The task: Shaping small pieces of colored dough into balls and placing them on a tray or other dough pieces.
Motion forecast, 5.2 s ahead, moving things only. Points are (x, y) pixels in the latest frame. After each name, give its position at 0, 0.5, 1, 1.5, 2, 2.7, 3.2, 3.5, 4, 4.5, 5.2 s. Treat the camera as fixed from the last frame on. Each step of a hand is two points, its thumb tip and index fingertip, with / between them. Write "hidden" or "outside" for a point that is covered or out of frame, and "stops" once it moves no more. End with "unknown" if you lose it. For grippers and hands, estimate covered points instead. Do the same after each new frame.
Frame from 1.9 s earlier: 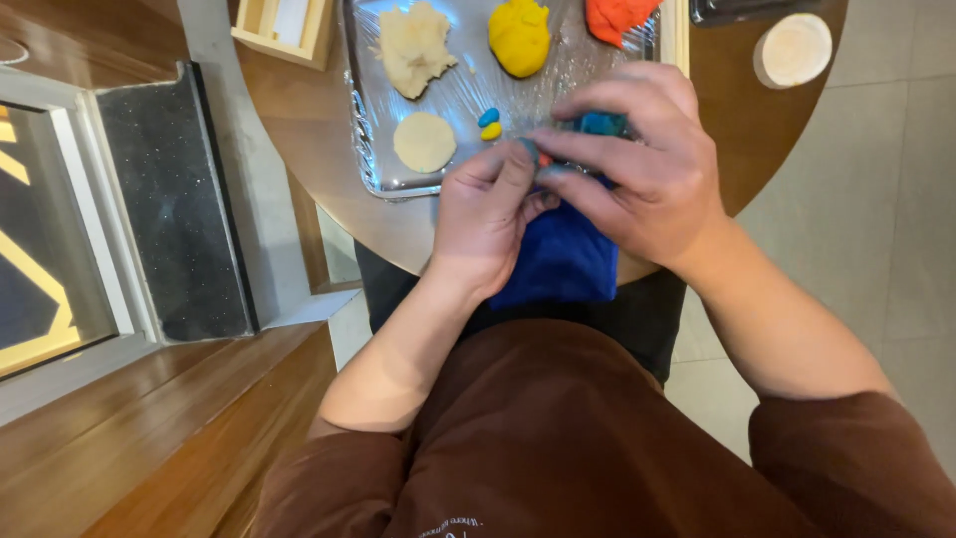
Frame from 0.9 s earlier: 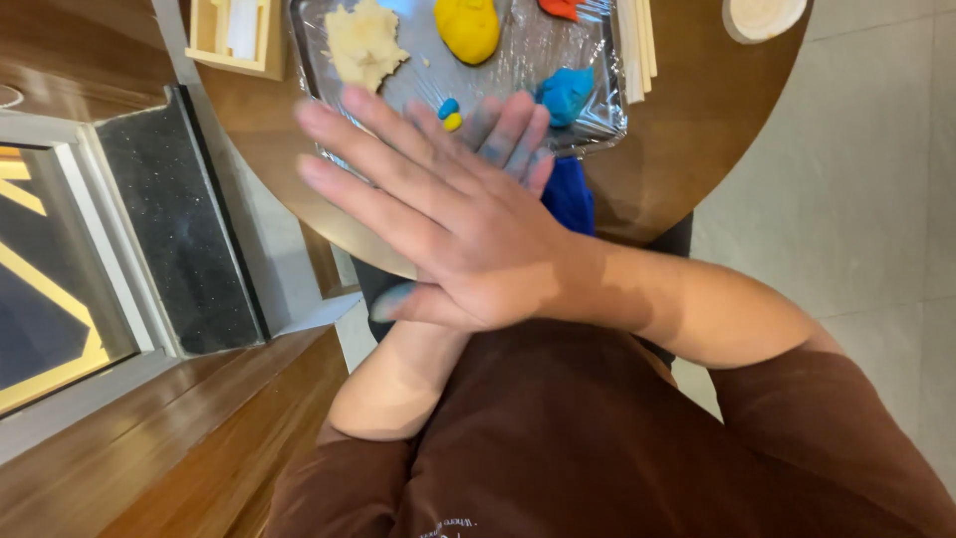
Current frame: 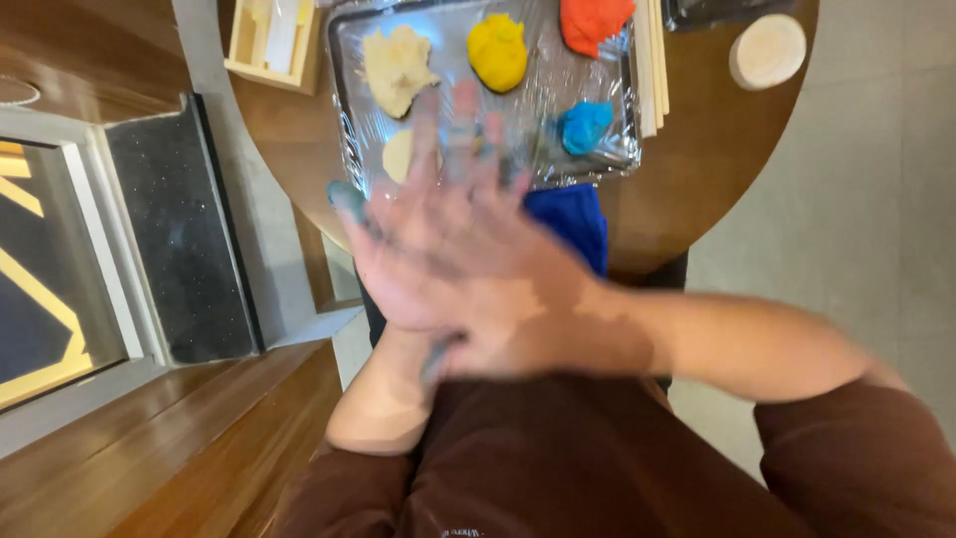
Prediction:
small oval orange dough piece: hidden hidden hidden hidden (504, 227) (504, 230) (504, 232) (509, 228) (515, 237) (524, 234) (526, 282)
left hand: (352, 193)/(423, 114) (413, 175)/(492, 104) (425, 150)/(505, 98) (479, 151)/(550, 93) (428, 135)/(530, 83) (432, 114)/(567, 86) (439, 124)/(559, 90) (414, 118)/(539, 85) (438, 125)/(551, 90) (441, 129)/(558, 94) (458, 176)/(558, 158)
right hand: (409, 364)/(351, 239) (387, 391)/(315, 238) (457, 282)/(404, 141) (435, 337)/(369, 197) (522, 258)/(510, 124) (511, 339)/(488, 211) (574, 348)/(544, 220) (544, 344)/(502, 239) (557, 337)/(524, 224) (527, 333)/(494, 237) (532, 289)/(528, 274)

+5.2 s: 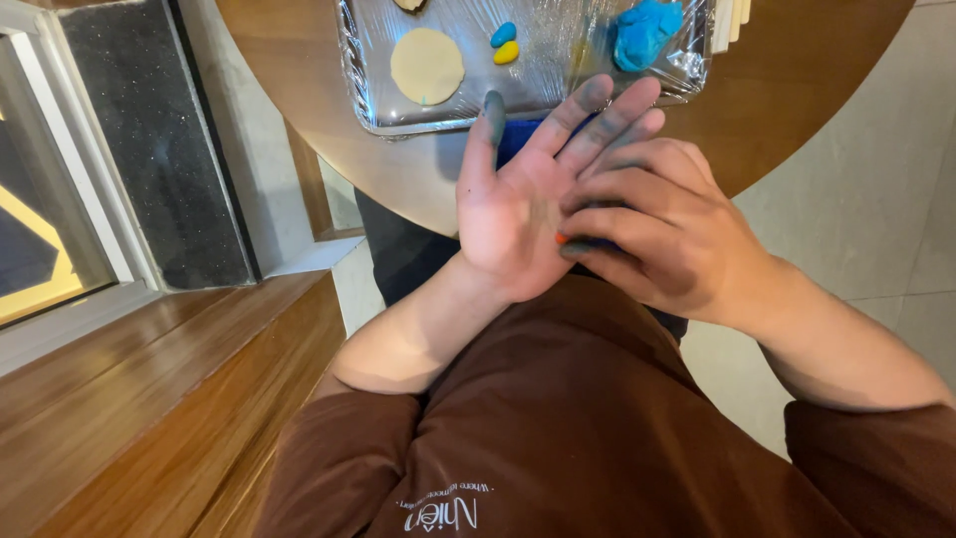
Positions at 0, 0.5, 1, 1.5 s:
small oval orange dough piece: (562, 238) (542, 180) (446, 67) (438, 69)
left hand: (488, 103)/(612, 85) (436, 144)/(459, 117) (388, 111)/(377, 77) (392, 109)/(380, 73)
right hand: (569, 245)/(565, 228) (548, 201)/(540, 143) (446, 81)/(443, 25) (443, 94)/(439, 40)

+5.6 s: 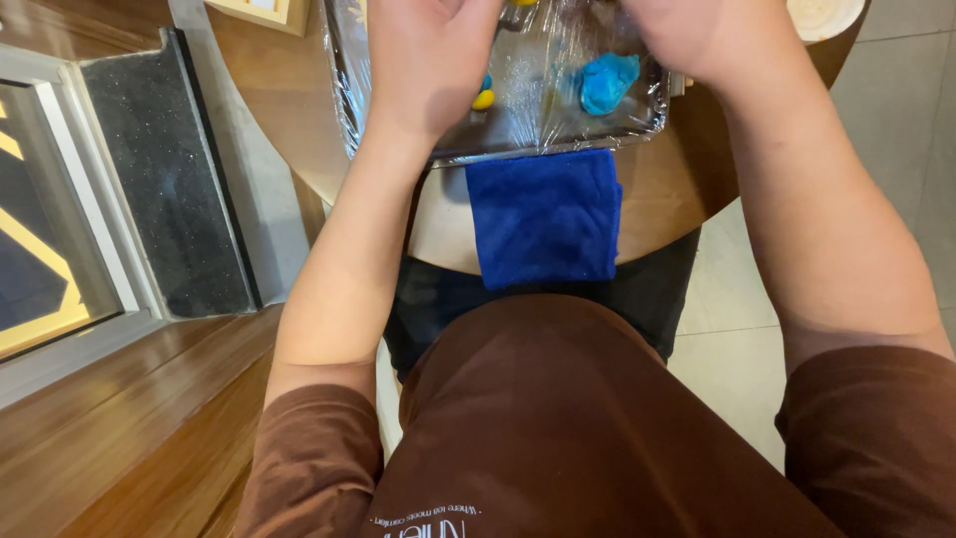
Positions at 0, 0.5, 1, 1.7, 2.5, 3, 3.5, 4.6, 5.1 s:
small yellow dough piece: hidden hidden outside (554, 45) (502, 77) (436, 132) (448, 123) hidden hidden

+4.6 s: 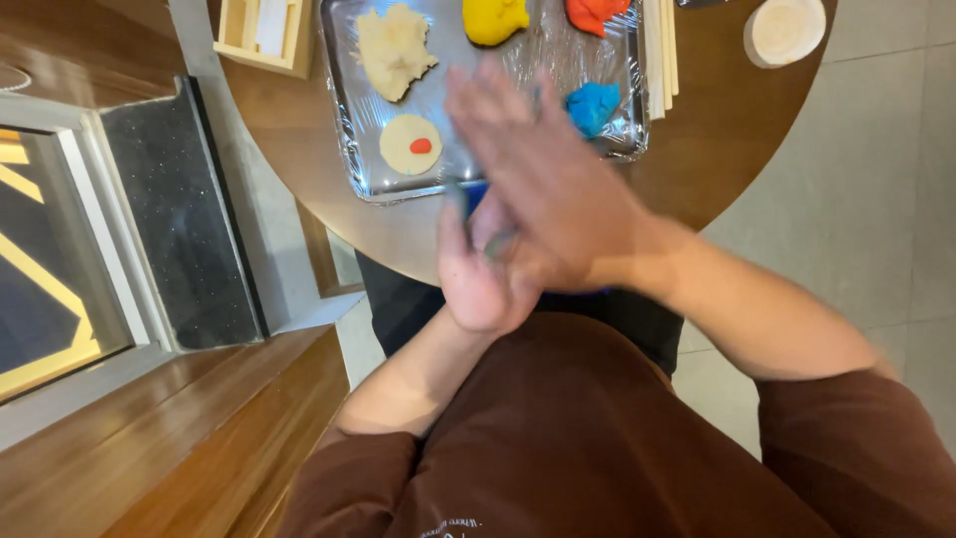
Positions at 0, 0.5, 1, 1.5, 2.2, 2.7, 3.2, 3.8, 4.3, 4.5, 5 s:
small yellow dough piece: hidden hidden hidden (506, 210) (535, 216) (538, 212) (541, 209) (546, 216) (544, 231) (550, 236) (544, 222)
left hand: (469, 216)/(504, 157) (403, 239)/(421, 110) (422, 164)/(512, 79) (414, 117)/(520, 55) (470, 87)/(609, 73) (485, 92)/(623, 73) (460, 94)/(585, 70) (468, 94)/(591, 74) (478, 93)/(613, 81) (482, 101)/(612, 90) (515, 99)/(607, 81)
right hand: (485, 245)/(443, 94) (465, 340)/(425, 172) (467, 334)/(444, 144) (606, 245)/(566, 157) (555, 337)/(522, 231) (555, 315)/(519, 203) (557, 328)/(525, 215) (556, 322)/(515, 226) (567, 242)/(550, 210) (561, 243)/(556, 219) (563, 266)/(550, 188)

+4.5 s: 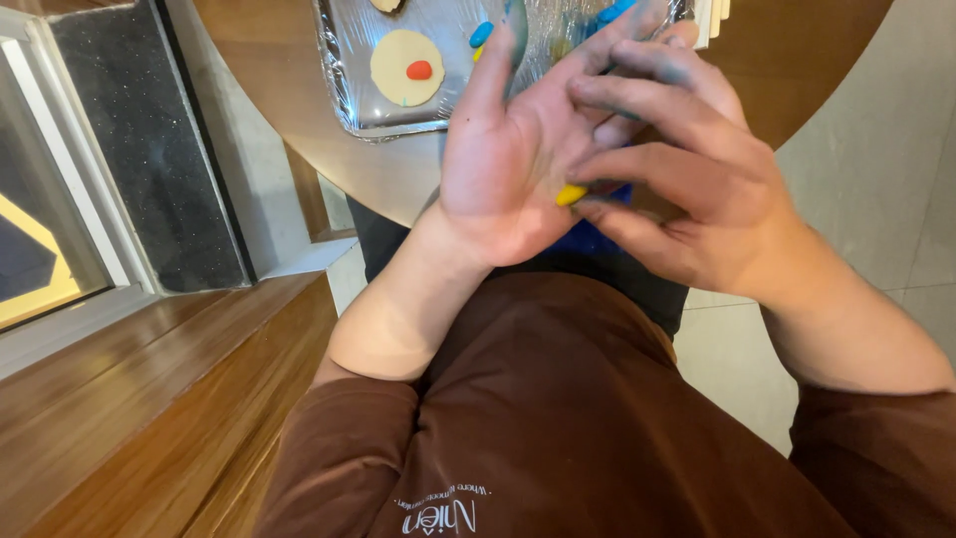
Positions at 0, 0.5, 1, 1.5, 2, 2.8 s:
small yellow dough piece: (571, 194) (561, 177) (555, 174) (557, 156) (551, 161) (570, 159)
left hand: (500, 19)/(657, 14) (539, 20)/(652, 3) (481, 12)/outside (494, 10)/outside (513, 50)/(604, 17) (462, 38)/outside
right hand: (584, 203)/(579, 175) (586, 231)/(575, 136) (563, 297)/(531, 180) (579, 160)/(568, 136) (566, 160)/(562, 139) (544, 282)/(537, 159)

